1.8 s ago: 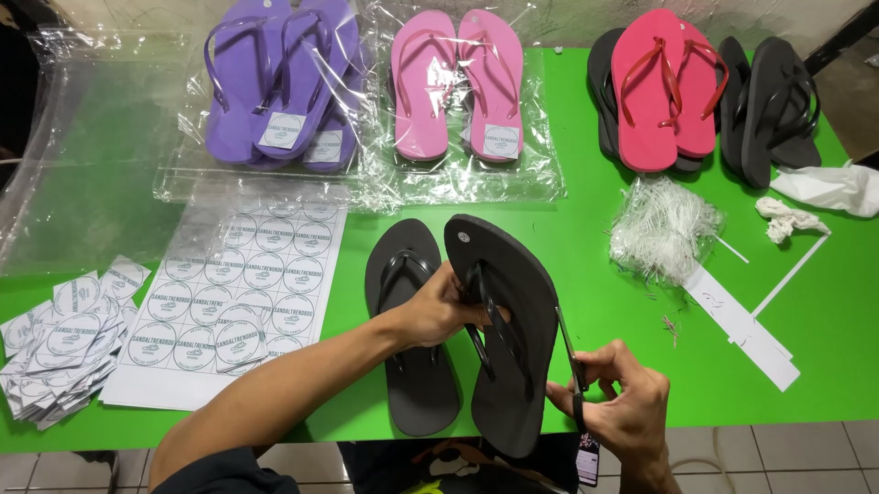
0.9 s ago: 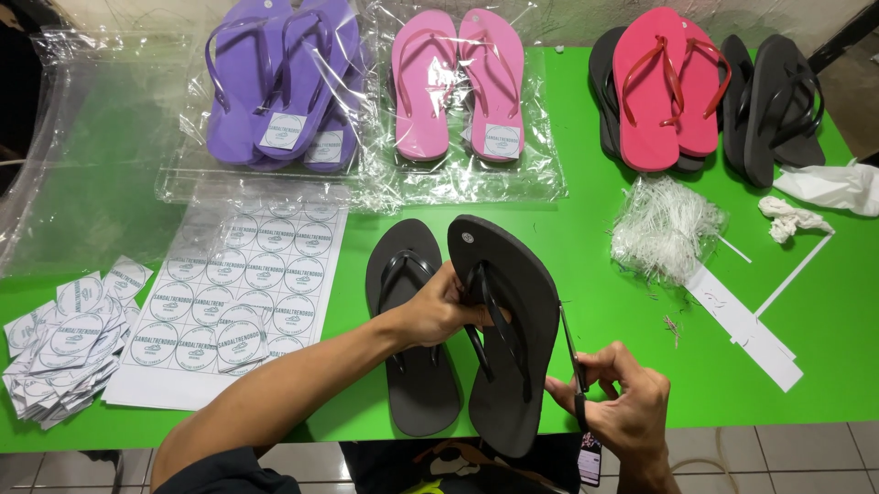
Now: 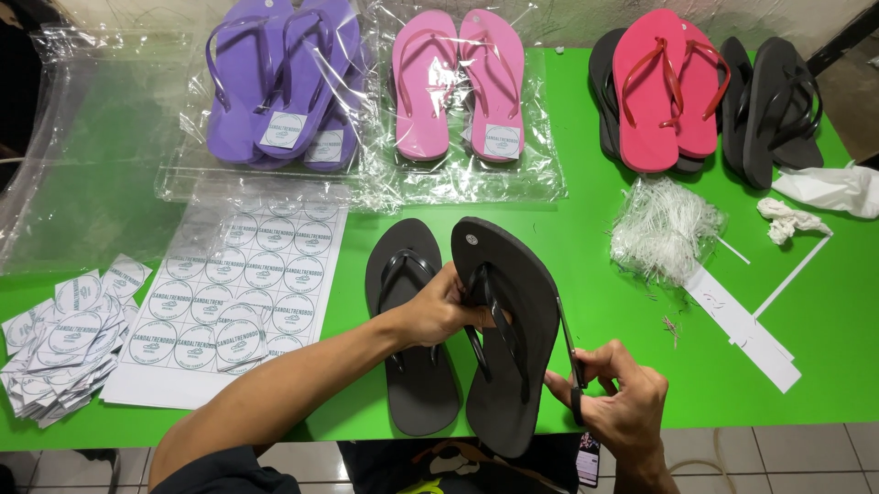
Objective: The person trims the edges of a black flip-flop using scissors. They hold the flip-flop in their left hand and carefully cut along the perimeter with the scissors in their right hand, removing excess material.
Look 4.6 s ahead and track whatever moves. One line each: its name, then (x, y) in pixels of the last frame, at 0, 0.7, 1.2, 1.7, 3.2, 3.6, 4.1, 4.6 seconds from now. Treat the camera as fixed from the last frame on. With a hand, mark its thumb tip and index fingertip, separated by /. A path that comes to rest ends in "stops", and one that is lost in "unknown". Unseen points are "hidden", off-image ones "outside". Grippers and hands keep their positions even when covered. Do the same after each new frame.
black flip-flop: (511, 336) (516, 337) (525, 347) (511, 352) (504, 351) stops
black-handled scissors: (571, 360) (586, 358) (593, 359) (567, 369) (576, 362) (583, 362) (587, 359) (595, 357)
left hand: (507, 320)/(508, 311) (518, 324)/(520, 308) (498, 305)/(540, 275) (517, 278)/(546, 257) (507, 283)/(509, 271) (508, 284)/(508, 273) (509, 285)/(511, 274) (513, 290)/(517, 278)
right hand: (546, 379)/(577, 360) (552, 400)/(565, 354) (554, 377)/(574, 373) (536, 382)/(559, 387) (549, 386)/(579, 364) (551, 394)/(585, 365) (560, 392)/(590, 363) (571, 402)/(598, 362)

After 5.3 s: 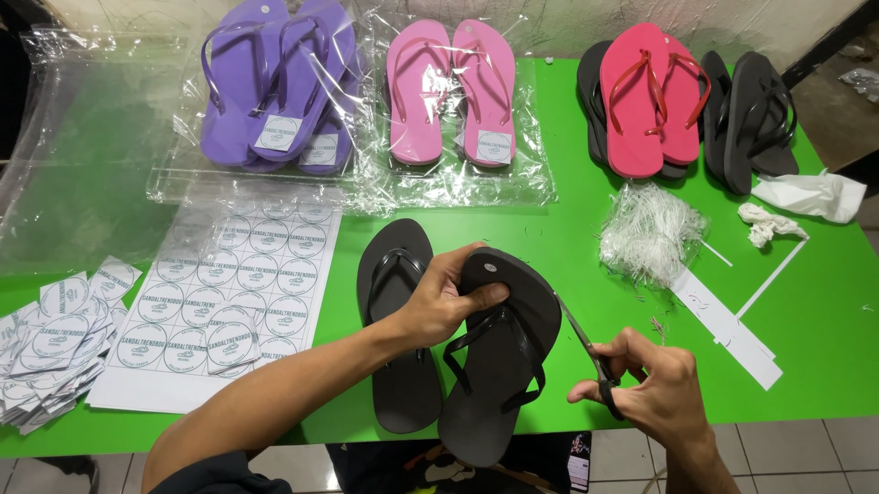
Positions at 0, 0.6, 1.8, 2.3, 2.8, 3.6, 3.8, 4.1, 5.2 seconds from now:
black flip-flop: (497, 354) (497, 356) (496, 358) (500, 372) stops
black-handled scissors: (592, 353) (594, 351) (603, 343) (610, 336) (616, 333) (618, 330) (617, 328) (617, 326) (627, 322)
left hand: (508, 288)/(513, 277) (509, 292)/(512, 280) (513, 296)/(513, 286) (525, 315)/(533, 300) (527, 315)/(532, 301) (526, 316)/(534, 302) (528, 317)/(533, 304) (526, 315)/(532, 302) (533, 320)/(536, 310)
right hand: (571, 398)/(610, 378) (580, 400)/(611, 369) (586, 392)/(610, 346) (600, 397)/(643, 349) (606, 383)/(647, 342) (606, 383)/(642, 333) (612, 377)/(644, 331) (612, 365)/(642, 331) (630, 353)/(657, 318)

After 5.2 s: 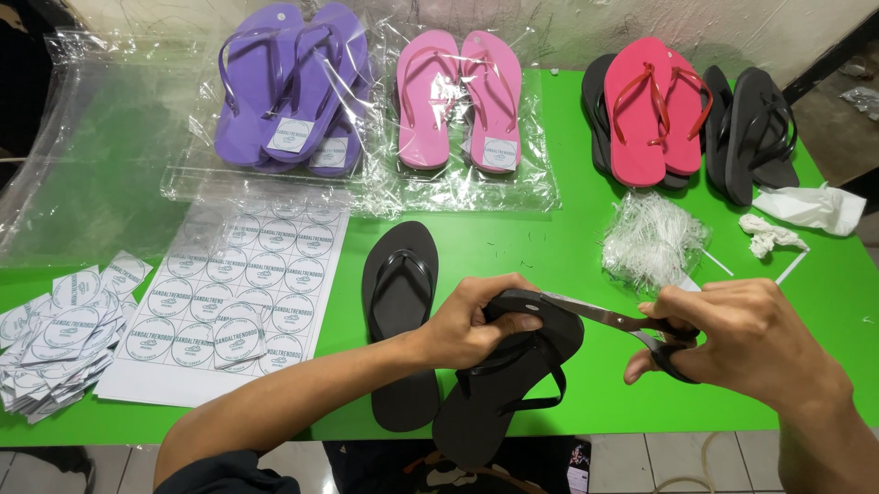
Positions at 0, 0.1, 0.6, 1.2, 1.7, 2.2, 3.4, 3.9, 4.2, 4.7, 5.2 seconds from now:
black flip-flop: (504, 375) (504, 375) (509, 367) (559, 302) (565, 256) (548, 249) (492, 275) (508, 278) (495, 273) (496, 299) (505, 305)
black-handled scissors: (629, 324) (629, 323) (626, 314) (674, 243) (764, 252) (691, 293) (567, 380) (572, 361) (575, 363) (550, 358) (572, 356)
left hand: (537, 319)/(541, 310) (538, 320)/(541, 310) (544, 316)/(550, 294) (542, 326)/(576, 266) (471, 294)/(513, 249) (489, 229)/(458, 166) (494, 279)/(507, 240) (511, 303)/(517, 253) (501, 285)/(506, 262) (505, 303)/(505, 284) (510, 288)/(516, 242)
right hand: (632, 354)/(659, 320) (635, 349)/(658, 317) (611, 363)/(615, 300) (634, 271)/(637, 265) (701, 280)/(718, 242) (634, 315)/(648, 298) (552, 431)/(543, 375) (533, 369)/(549, 354) (539, 402)/(546, 357) (536, 376)/(551, 356) (538, 376)/(546, 359)

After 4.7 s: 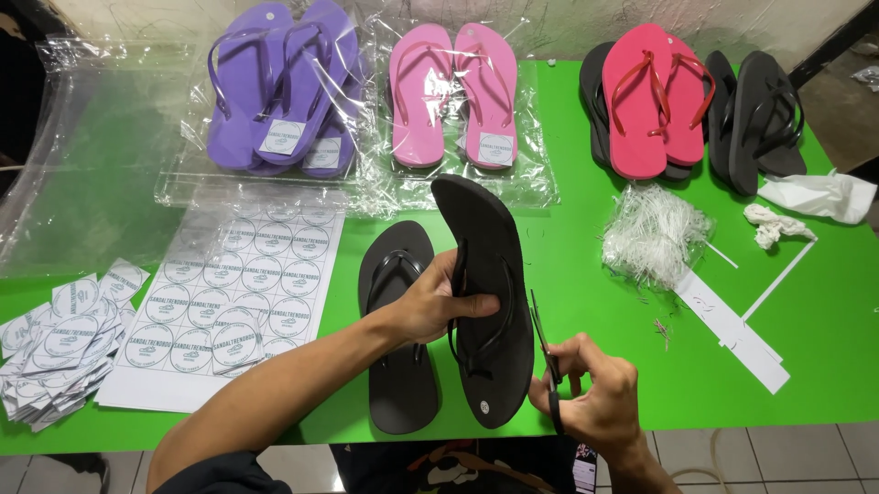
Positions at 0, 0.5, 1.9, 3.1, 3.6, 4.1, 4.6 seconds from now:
black flip-flop: (490, 302) (499, 308) (492, 317) (493, 338) (494, 342) stops
black-handled scissors: (548, 360) (570, 357) (558, 359) (564, 363) (558, 363) stops
left hand: (499, 306)/(500, 287) (503, 291)/(509, 244) (495, 287)/(502, 270) (495, 306)/(489, 291) (496, 313)/(491, 294) (499, 313)/(492, 297) (501, 315)/(496, 299)
right hand: (534, 378)/(549, 358) (536, 378)/(544, 360) (541, 377)/(553, 362) (544, 387)/(567, 362) stops

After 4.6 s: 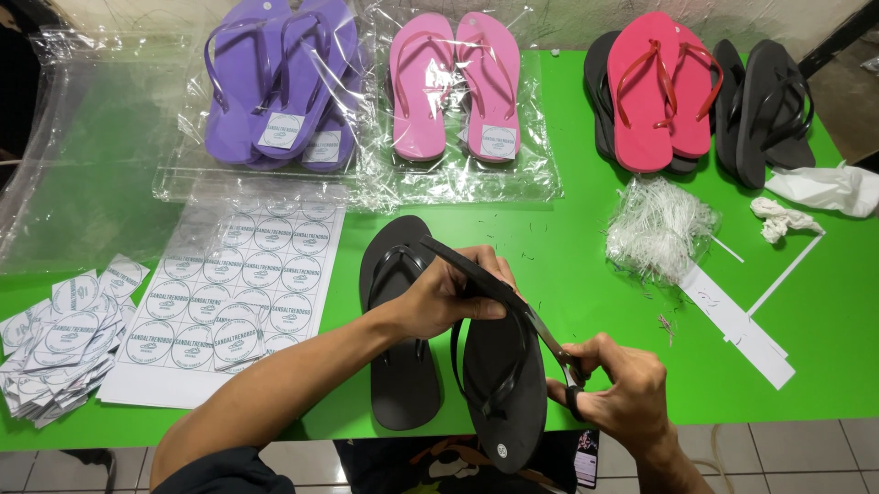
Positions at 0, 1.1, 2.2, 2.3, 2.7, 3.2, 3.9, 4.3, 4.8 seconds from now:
black flip-flop: (496, 343) (502, 352) (504, 361) (505, 362) (502, 367) (508, 368) (526, 361) (516, 355) (502, 363)
black-handled scissors: (560, 357) (563, 356) (551, 357) (551, 357) (554, 363) (559, 363) (569, 361) (572, 373) (555, 364)
left hand: (504, 311)/(499, 295) (511, 322)/(510, 314) (503, 301)/(494, 284) (502, 304)/(485, 288) (503, 312)/(479, 295) (504, 307)/(482, 292) (512, 301)/(527, 265) (511, 311)/(518, 292) (505, 309)/(493, 292)
right hand: (543, 384)/(568, 355) (543, 380)/(570, 363) (555, 371)/(564, 366) (544, 372)/(563, 372) (532, 386)/(558, 359) (541, 375)/(560, 364) (554, 382)/(570, 374) (556, 396)/(576, 379) (536, 390)/(560, 367)

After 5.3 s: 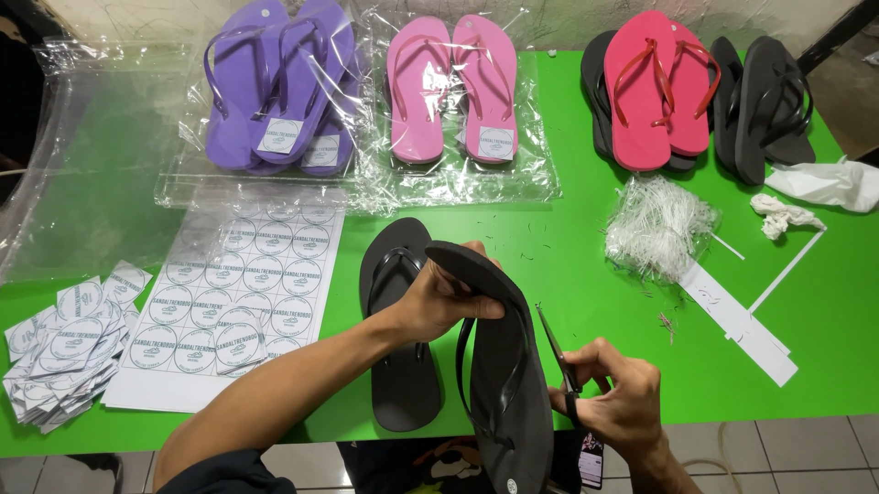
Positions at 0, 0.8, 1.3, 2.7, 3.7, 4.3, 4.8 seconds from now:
black-handled scissors: (562, 364) (556, 361) (552, 354) stops
left hand: (502, 312)/(482, 293) (502, 290)/(501, 270) (500, 294)/(496, 270) (501, 300)/(498, 278) (498, 295)/(487, 275) stops
right hand: (542, 390)/(565, 361) (542, 387)/(559, 361) (560, 369)/(560, 359) (533, 379)/(563, 370) (535, 369)/(559, 353) (535, 362)/(560, 347) (534, 374)/(563, 357)

